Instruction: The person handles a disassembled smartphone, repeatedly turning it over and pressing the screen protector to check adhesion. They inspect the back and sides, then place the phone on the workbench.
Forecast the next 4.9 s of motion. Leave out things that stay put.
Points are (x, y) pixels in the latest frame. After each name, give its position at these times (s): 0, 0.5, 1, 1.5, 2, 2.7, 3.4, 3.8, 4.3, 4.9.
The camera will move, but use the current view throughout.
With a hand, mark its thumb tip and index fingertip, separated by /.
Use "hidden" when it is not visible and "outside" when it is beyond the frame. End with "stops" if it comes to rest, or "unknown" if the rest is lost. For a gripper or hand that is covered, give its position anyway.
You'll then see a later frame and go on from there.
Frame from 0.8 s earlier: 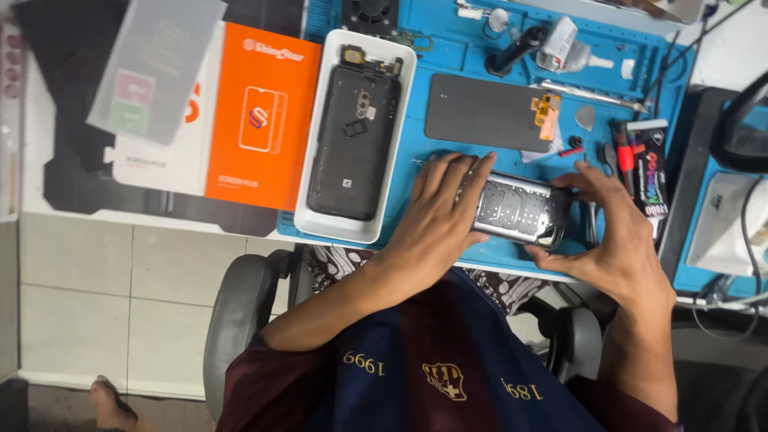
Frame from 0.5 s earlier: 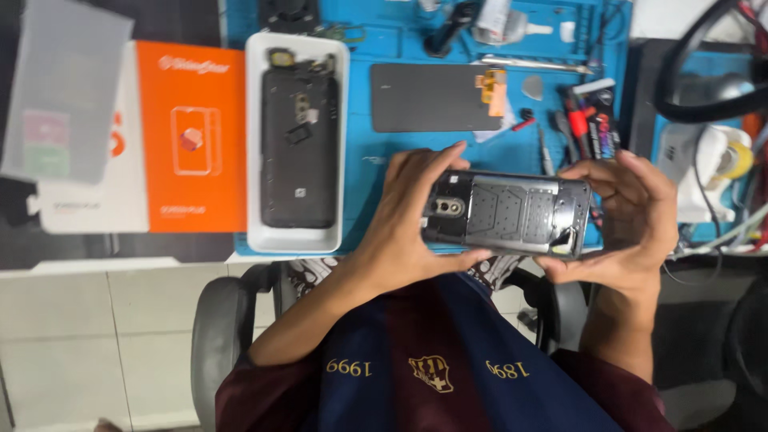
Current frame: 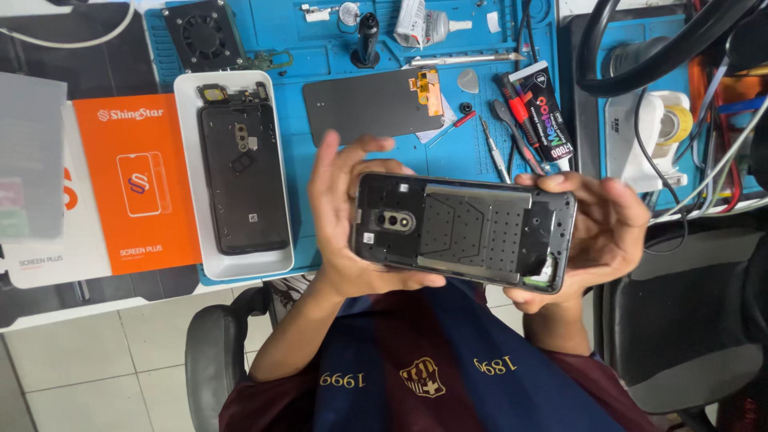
black smartphone without back cover: (463, 232) (402, 199) (404, 173) (408, 172) (403, 172) (398, 169) (392, 173) (406, 176) (452, 206) (482, 240)
left hand: (438, 283)/(335, 142) (395, 248)/(314, 117) (428, 168)/(349, 92) (446, 165)/(365, 90) (444, 163)/(359, 95) (441, 165)/(353, 97) (427, 158)/(349, 100) (456, 186)/(367, 106) (451, 194)/(496, 165) (444, 237)/(481, 194)
right hand: (506, 285)/(612, 175) (474, 262)/(478, 185) (465, 240)/(445, 187) (458, 206)/(454, 190) (450, 201)/(448, 184) (447, 199)/(445, 187) (440, 222)/(434, 191) (458, 222)/(454, 179) (513, 190)/(502, 174) (529, 243)/(515, 232)

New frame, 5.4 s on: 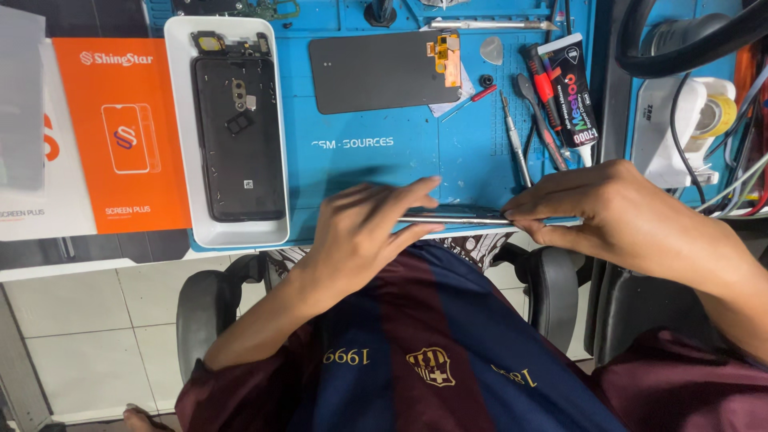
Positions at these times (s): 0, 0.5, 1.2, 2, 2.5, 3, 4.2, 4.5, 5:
black smartphone without back cover: (480, 218) (474, 218) (465, 218) (468, 223) (552, 201) (648, 214) (644, 190) (646, 189) (626, 182)
light grey charging cable: hidden hidden hidden (765, 169) (765, 169) (750, 163) (725, 163) (718, 159) (725, 157)
left hand: (436, 231)/(434, 180) (438, 234)/(428, 198) (438, 229)/(428, 214) (468, 211)/(440, 119) (580, 229)/(564, 172) (682, 245)/(671, 184) (675, 215)/(680, 155) (679, 214)/(681, 153) (661, 208)/(658, 135)
right hand: (528, 235)/(518, 219) (520, 243)/(506, 216) (517, 250)/(500, 220) (550, 245)/(535, 226) (726, 217)/(724, 208) (722, 176)/(719, 173) (708, 185)/(692, 185) (691, 179)/(682, 184) (694, 174)/(689, 180)

